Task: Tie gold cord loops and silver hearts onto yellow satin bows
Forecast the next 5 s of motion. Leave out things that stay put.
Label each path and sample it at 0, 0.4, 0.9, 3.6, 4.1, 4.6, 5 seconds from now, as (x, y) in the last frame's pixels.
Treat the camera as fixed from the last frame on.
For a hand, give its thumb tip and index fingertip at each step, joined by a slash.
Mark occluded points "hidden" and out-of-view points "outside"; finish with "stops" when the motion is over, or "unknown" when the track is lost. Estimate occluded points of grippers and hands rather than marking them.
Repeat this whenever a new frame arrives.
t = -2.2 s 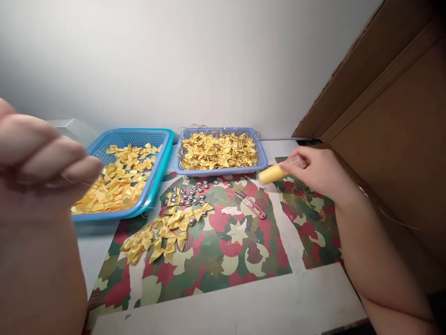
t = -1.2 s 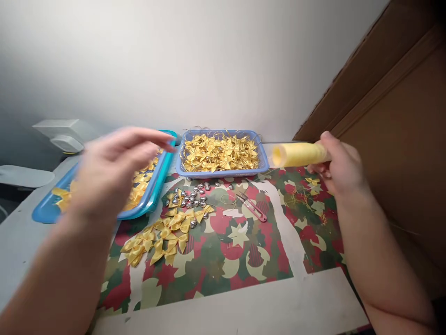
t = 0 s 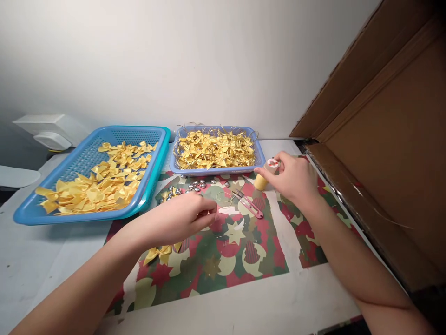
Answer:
yellow thread spool: (266, 175) (347, 159) stops
pink thread snips: (249, 205) (244, 201) (276, 199) (275, 205) stops
left hand: (216, 215)/(200, 226) (222, 195)/(207, 210) (218, 185)/(205, 199) unknown
right hand: (258, 168)/(278, 169) (244, 211)/(253, 208) (279, 204)/(282, 208) (351, 190)/(350, 187) (353, 186)/(359, 185) (338, 177)/(343, 180) (256, 225)/(257, 233)

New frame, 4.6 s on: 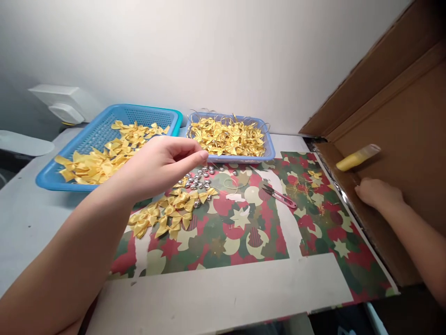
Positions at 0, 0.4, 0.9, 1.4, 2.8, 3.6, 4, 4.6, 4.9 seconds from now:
small red needle threader: hidden hidden (250, 217) (255, 219) (262, 213) stops
left hand: (204, 157)/(197, 171) (213, 186)/(200, 201) (218, 231)/(219, 224) (247, 209)/(245, 219) (252, 212)/(250, 225) (255, 215)/(253, 221) (255, 217)/(252, 222) (254, 218)/(252, 219) (253, 215)/(252, 223)
right hand: (343, 176)/(348, 179) (262, 211)/(262, 220) (249, 216)/(250, 218) (253, 219)/(253, 222) (264, 212)/(260, 213) (262, 214)/(258, 215) (261, 214)/(257, 212) stops

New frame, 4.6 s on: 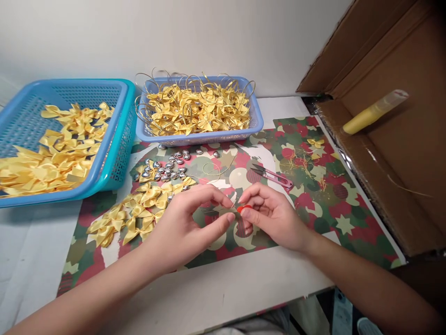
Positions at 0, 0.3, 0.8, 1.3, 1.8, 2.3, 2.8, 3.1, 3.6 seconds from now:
small red needle threader: (242, 209) (242, 209) (241, 207) (243, 211) (241, 211) (238, 214) (239, 212) (239, 211) (244, 199)
left hand: (233, 213)/(232, 213) (231, 210)/(231, 220) (227, 214)/(234, 212) (232, 212)/(236, 217) (236, 208)/(232, 214) (231, 214)/(228, 218) (232, 215)/(233, 220) (230, 215)/(233, 222) (221, 204)/(222, 209)
right hand: (239, 209)/(241, 206) (240, 209)/(242, 206) (242, 206)/(241, 206) (244, 206)/(243, 209) (241, 207)/(242, 209) (238, 214)/(241, 214) (239, 214)/(240, 213) (240, 212)/(241, 211) (245, 199)/(247, 201)

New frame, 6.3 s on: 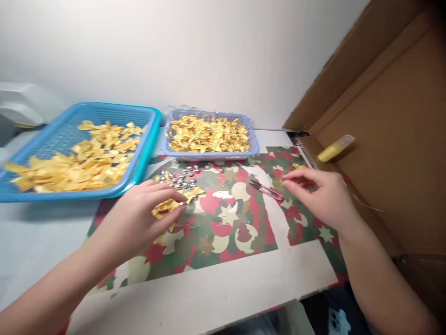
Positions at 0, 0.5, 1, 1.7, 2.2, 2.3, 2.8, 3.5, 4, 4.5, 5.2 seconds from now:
length of yellow thread: hidden hidden hidden (217, 190) (202, 186) (201, 184) (144, 152) (148, 154) (160, 159) (176, 145) (191, 131)
left hand: (184, 209)/(184, 207) (190, 235)/(191, 228) (193, 201)/(194, 196) (208, 202)/(213, 204) unknown
right hand: (282, 182)/(282, 180) (222, 218)/(222, 219) (208, 213)/(210, 215) (225, 180)/(229, 188) (237, 173)/(241, 179) (237, 172)/(243, 178) (285, 123)/(289, 134) (231, 155)/(234, 156) (170, 163)/(195, 184) (241, 118)/(257, 141) (270, 107)/(282, 135)

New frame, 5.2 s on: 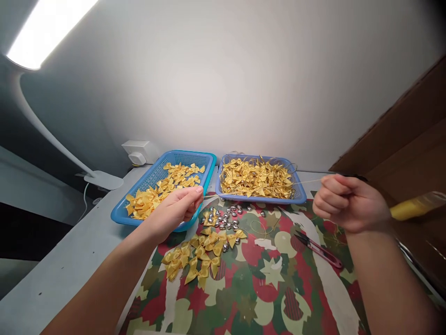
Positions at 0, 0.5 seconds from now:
length of yellow thread: (254, 187) (250, 178)
left hand: (205, 187)/(188, 207) (179, 173)/(165, 194)

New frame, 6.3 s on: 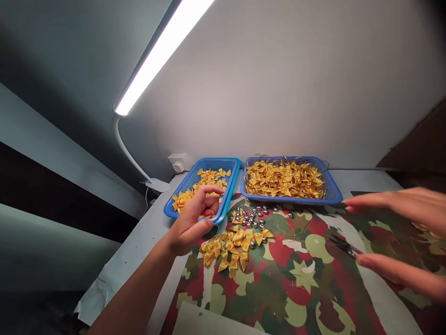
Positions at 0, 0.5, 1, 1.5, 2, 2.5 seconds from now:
length of yellow thread: hidden (254, 222) (249, 221) (253, 212) (245, 213) (243, 212)
left hand: (212, 221)/(221, 196) (251, 233)/(262, 188) (246, 222)/(254, 192) (242, 213)/(242, 217) (232, 202)/(228, 211) (228, 192)/(221, 200)

